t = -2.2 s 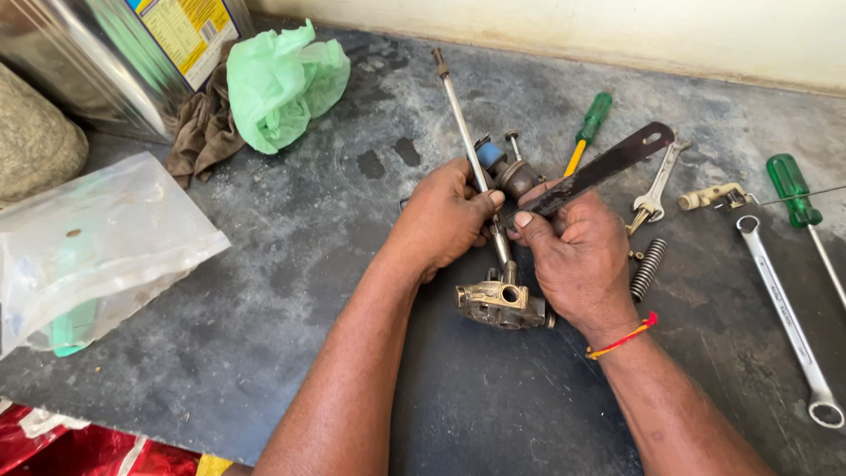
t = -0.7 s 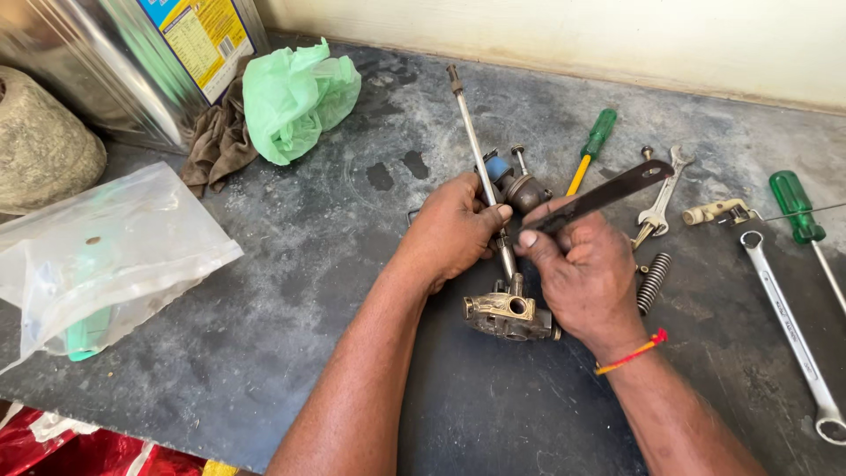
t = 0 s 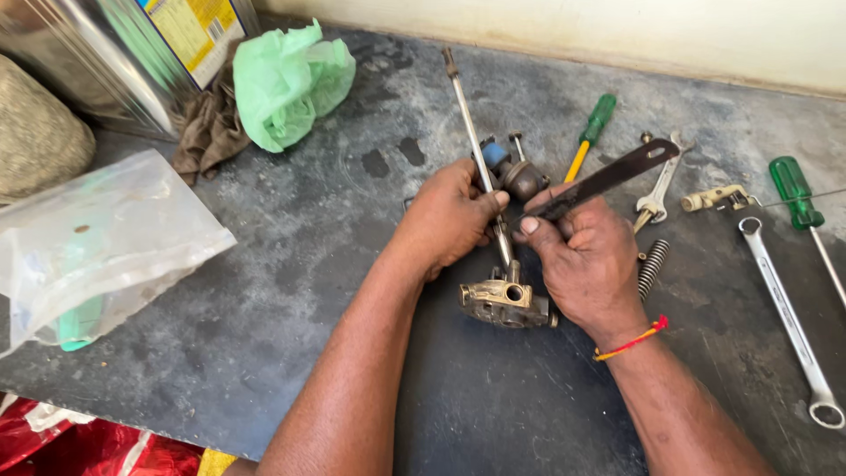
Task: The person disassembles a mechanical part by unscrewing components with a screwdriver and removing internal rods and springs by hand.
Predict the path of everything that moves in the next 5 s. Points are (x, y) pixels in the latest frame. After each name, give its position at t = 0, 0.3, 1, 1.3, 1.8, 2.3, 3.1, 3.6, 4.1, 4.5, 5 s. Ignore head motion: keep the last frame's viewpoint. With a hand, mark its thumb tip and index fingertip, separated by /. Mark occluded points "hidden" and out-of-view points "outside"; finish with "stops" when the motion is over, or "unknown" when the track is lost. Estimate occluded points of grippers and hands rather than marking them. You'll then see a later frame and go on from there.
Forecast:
metal rod with brass end: (478, 157) (482, 160) (487, 156) (485, 162) (510, 93) (475, 109) (485, 107) (469, 111) (491, 99) (470, 98) (477, 96)
dark hacksaw blade: (599, 182) (597, 187) (604, 182) (595, 185) (653, 170) (654, 162) (558, 254) (533, 257) stops
left hand: (510, 197)/(504, 191) (509, 200)/(502, 192) (512, 200)/(500, 193) (508, 204)/(498, 197) (519, 173)/(527, 169) (505, 150)/(527, 144) (515, 154)/(526, 140) (522, 155)/(501, 155) (532, 168)/(536, 153) (515, 147)/(513, 153) (520, 150)/(500, 143)
right hand: (529, 226)/(535, 210) (528, 228)/(535, 218) (526, 228)/(532, 216) (528, 228)/(532, 219) (568, 198)/(577, 182) (573, 214)/(575, 184) (568, 197)/(552, 190) (522, 231)/(547, 219) (525, 230)/(546, 223) (524, 223)/(523, 213) (528, 219)/(543, 212)

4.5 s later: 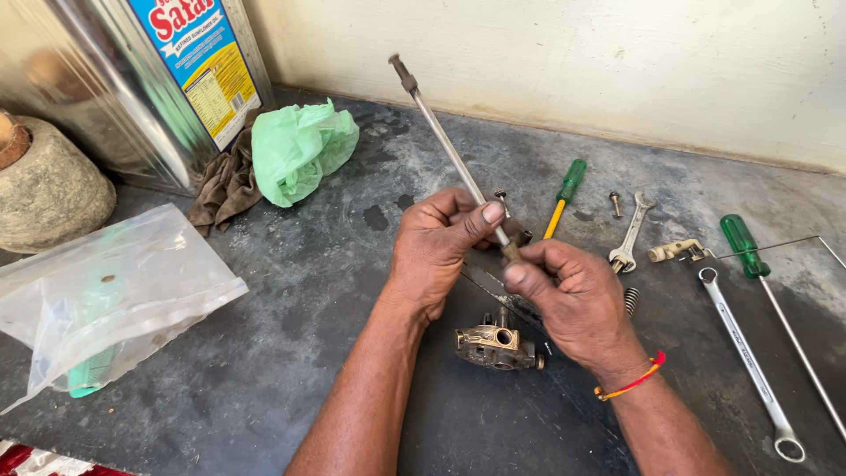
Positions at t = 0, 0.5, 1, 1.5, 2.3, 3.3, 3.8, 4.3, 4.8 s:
metal rod with brass end: (459, 165) (464, 163) (524, 132) (574, 120) (554, 116) (429, 159) (515, 132) (497, 121) (622, 207)
brown rag: (226, 185) (226, 185) (183, 152) (101, 126) (381, 132) (499, 267) (501, 250) (495, 241) (494, 236)
green plastic bag: (301, 149) (301, 149) (260, 159) (303, 199) (248, 119) (281, 179) stops
left hand: (497, 207)/(496, 210) (501, 209)/(484, 202) (235, 200)/(196, 176) (128, 102)/(108, 77) (369, 98)/(346, 136) (504, 248)/(506, 239) (490, 235)/(506, 237) (517, 251)/(518, 241) (532, 249)/(519, 264)
right hand: (507, 270)/(506, 261) (510, 266)/(523, 261) (536, 245)/(550, 247) (569, 227)/(557, 235) (566, 233)/(533, 241) (530, 267)/(513, 278) (540, 248)/(516, 234) (504, 279)/(508, 246) (563, 239)/(556, 228)

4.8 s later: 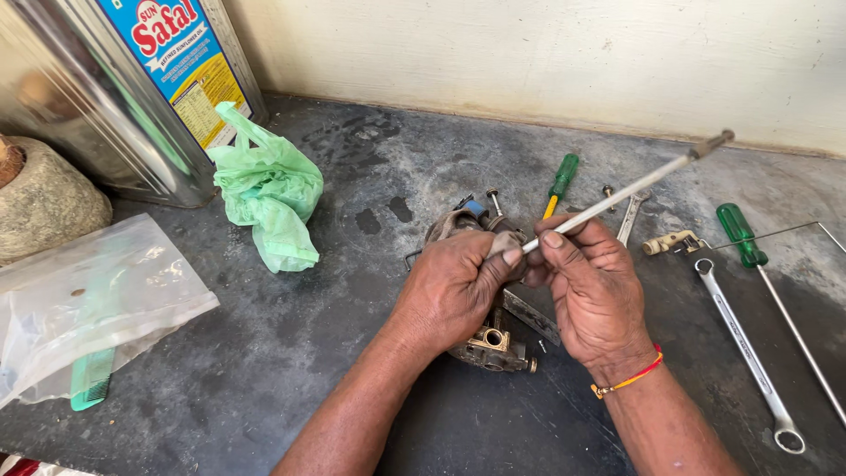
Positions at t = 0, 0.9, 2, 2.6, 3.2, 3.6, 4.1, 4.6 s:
metal rod with brass end: (608, 202) (618, 227) (606, 240) (613, 213) (531, 160) (484, 136) (451, 147) (464, 186)
brown rag: (476, 238) (481, 255) (458, 263) (335, 241) stops
left hand: (519, 248)/(507, 263) (497, 264)/(499, 233) (440, 214)/(453, 217) (427, 238)/(418, 205) (488, 277)/(499, 268) (470, 258)/(478, 255) (472, 263)/(473, 254) (474, 277)/(479, 253)
right hand: (551, 237)/(544, 226) (537, 245)/(536, 235) (536, 252)/(539, 236) (548, 240)/(549, 213) (533, 249)/(523, 215) (498, 293)/(499, 287) (483, 327)/(468, 330) (519, 291)/(526, 281)

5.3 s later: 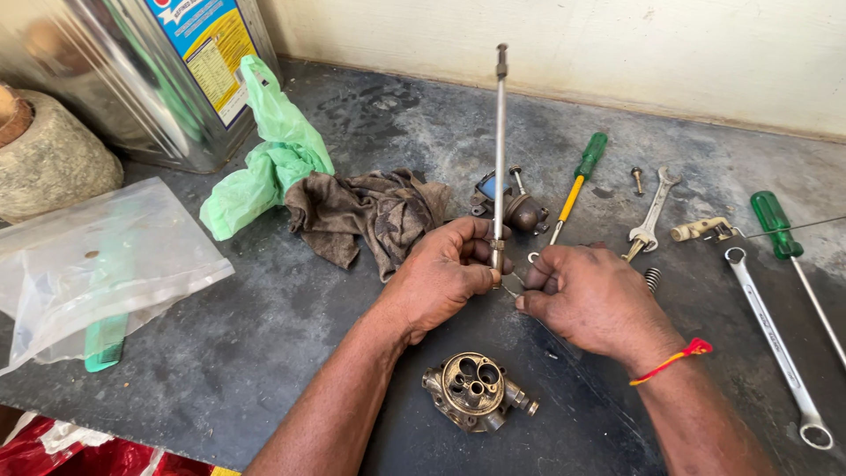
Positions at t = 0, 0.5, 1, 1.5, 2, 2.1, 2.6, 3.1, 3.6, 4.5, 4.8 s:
metal rod with brass end: (500, 161) (479, 183) (476, 182) (478, 189) (482, 190) (480, 190) (483, 189) (480, 192) (481, 189) (490, 191) (491, 193)
dark hacksaw blade: (517, 288) (572, 272) (565, 227) (572, 205) (561, 204) (558, 204) (564, 200) (564, 201) (561, 199) (556, 204) (563, 205)
left hand: (498, 282)/(507, 243) (491, 236)/(497, 237) (489, 233)/(489, 220) (490, 227)/(487, 220) (496, 229)/(489, 227) (495, 230)/(489, 227) (496, 231)/(492, 227) (494, 233)/(490, 229) (494, 230)/(490, 227) (501, 240)/(489, 238) (501, 239)/(485, 239)
right hand: (518, 307)/(543, 291) (562, 262)/(556, 247) (551, 249)/(566, 209) (538, 234)/(539, 217) (521, 248)/(525, 228) (517, 248)/(523, 226) (517, 246)/(528, 226) (511, 247)/(526, 229) (510, 245)/(520, 229) (515, 248)/(526, 230) (516, 250)/(527, 236)

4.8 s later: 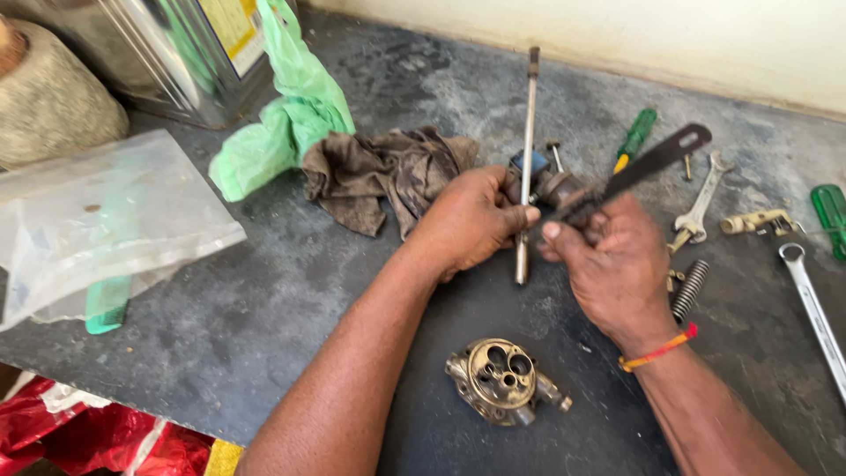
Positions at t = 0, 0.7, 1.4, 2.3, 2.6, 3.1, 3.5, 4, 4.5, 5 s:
left hand: (534, 217)/(516, 216) (534, 207)/(521, 199) (534, 212)/(518, 207) (535, 213)/(518, 204) (534, 212)/(514, 205) (536, 207)/(519, 199) (535, 213)/(522, 204) stops

